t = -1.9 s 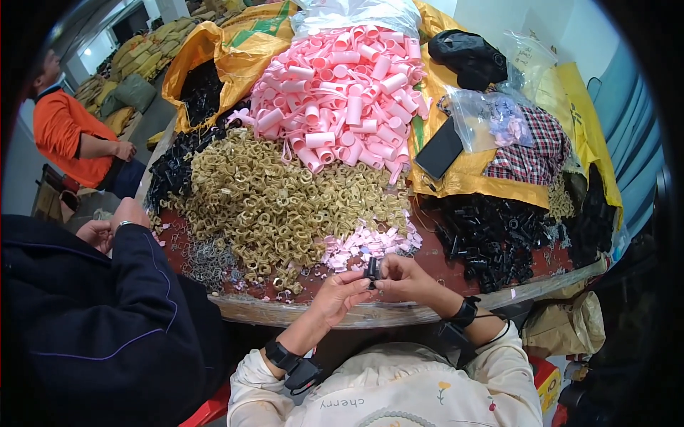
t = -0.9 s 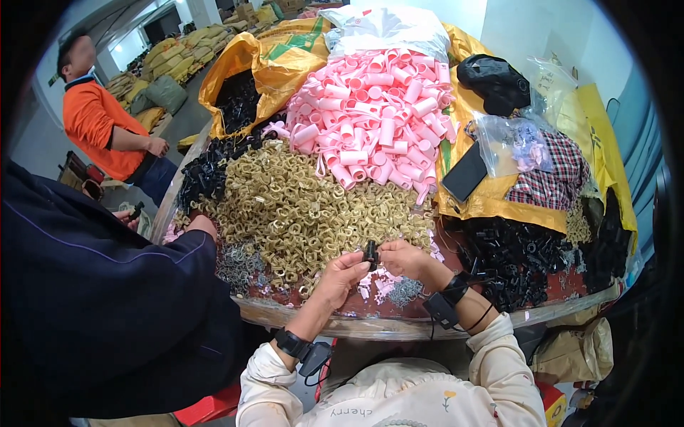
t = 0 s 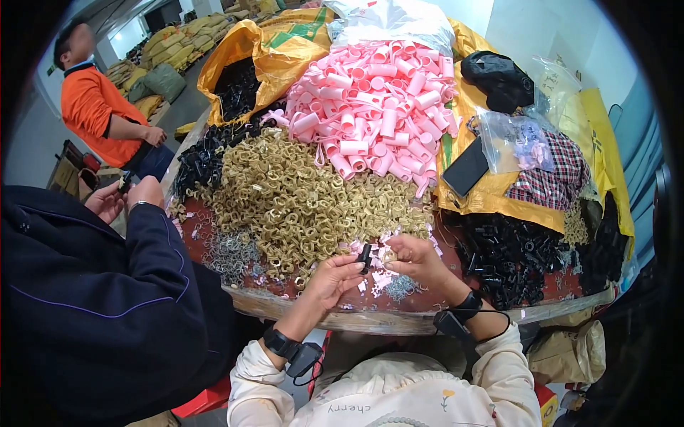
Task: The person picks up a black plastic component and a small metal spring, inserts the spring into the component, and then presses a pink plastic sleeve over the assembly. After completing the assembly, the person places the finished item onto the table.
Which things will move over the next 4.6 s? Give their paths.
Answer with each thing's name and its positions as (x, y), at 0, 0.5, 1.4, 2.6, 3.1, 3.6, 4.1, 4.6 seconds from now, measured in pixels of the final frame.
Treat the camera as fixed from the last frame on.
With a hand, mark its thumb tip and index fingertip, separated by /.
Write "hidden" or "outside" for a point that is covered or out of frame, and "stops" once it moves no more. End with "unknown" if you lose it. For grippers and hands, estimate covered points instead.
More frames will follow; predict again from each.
black plastic component: (364, 257) (371, 293) (372, 307) (354, 241) (372, 247) (385, 253) (384, 251) (388, 267)
tan plastic ring: (389, 255) (380, 289) (380, 301) (352, 249) (373, 255) (384, 261) (384, 260) (376, 249)
left hand: (358, 263)/(362, 258) (365, 282)/(373, 283) (364, 294)/(373, 300) (350, 250)/(350, 242) (367, 258)/(369, 247) (376, 266)/(381, 257) (380, 266)/(381, 255) (382, 271)/(390, 270)
right hand: (389, 267)/(388, 250) (388, 299)/(381, 280) (387, 314)/(377, 296) (377, 258)/(377, 254) (385, 253)/(386, 250) (390, 261)/(392, 256) (393, 266)/(392, 256) (388, 277)/(395, 264)

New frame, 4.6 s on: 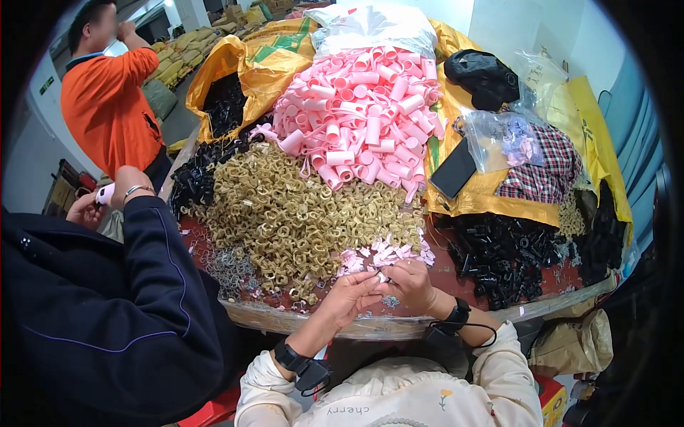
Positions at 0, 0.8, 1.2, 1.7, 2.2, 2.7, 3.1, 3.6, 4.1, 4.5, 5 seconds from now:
black plastic component: (379, 274) (360, 239) (355, 244) (362, 248) (369, 253) (366, 261) (369, 268) (375, 271) (385, 283) hidden hidden
tan plastic ring: (366, 257) (354, 243) (349, 249) (355, 252) (359, 255) hidden hidden hidden hidden hidden hidden
small pink plastic clip: (382, 278) (352, 241) (348, 247) (354, 250) (359, 253) hidden hidden hidden hidden hidden hidden
pink plastic sleeve: hidden (383, 182) (396, 195) (408, 215) (393, 251) (379, 261) (383, 265) (383, 269) (393, 284) (434, 304) (519, 395)
left hand: (374, 279)/(382, 277) (350, 243)/(353, 233) (344, 247)/(348, 243) (347, 249)/(351, 245) (353, 250)/(355, 244) (365, 268)/(367, 260) (370, 271)/(373, 263) (375, 278)/(378, 269) (391, 291)/(389, 266) (428, 298)/(429, 278) (456, 261)/(457, 257)
right hand: (380, 285)/(386, 272) (384, 190)/(389, 177) (397, 204)/(399, 180) (412, 216)/(407, 204) (393, 229)/(381, 240) (374, 261)/(380, 254) (381, 261)/(377, 247) (383, 259)/(380, 249) (394, 303)/(378, 276) (423, 313)/(421, 293) (527, 390)/(534, 385)

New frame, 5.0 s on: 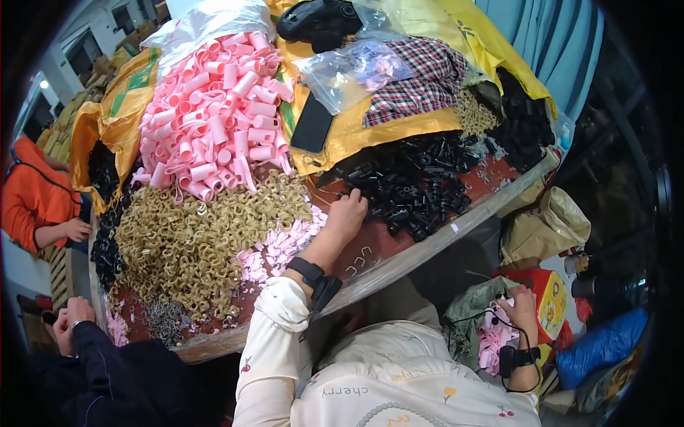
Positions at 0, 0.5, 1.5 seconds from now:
black plastic component: (354, 192) (284, 235) (305, 279)
left hand: (359, 210)/(359, 206) (269, 232)/(277, 229) (296, 285)/(306, 278)
right hand: (507, 300)/(514, 292) (349, 266)/(350, 261) (314, 283)/(313, 278)

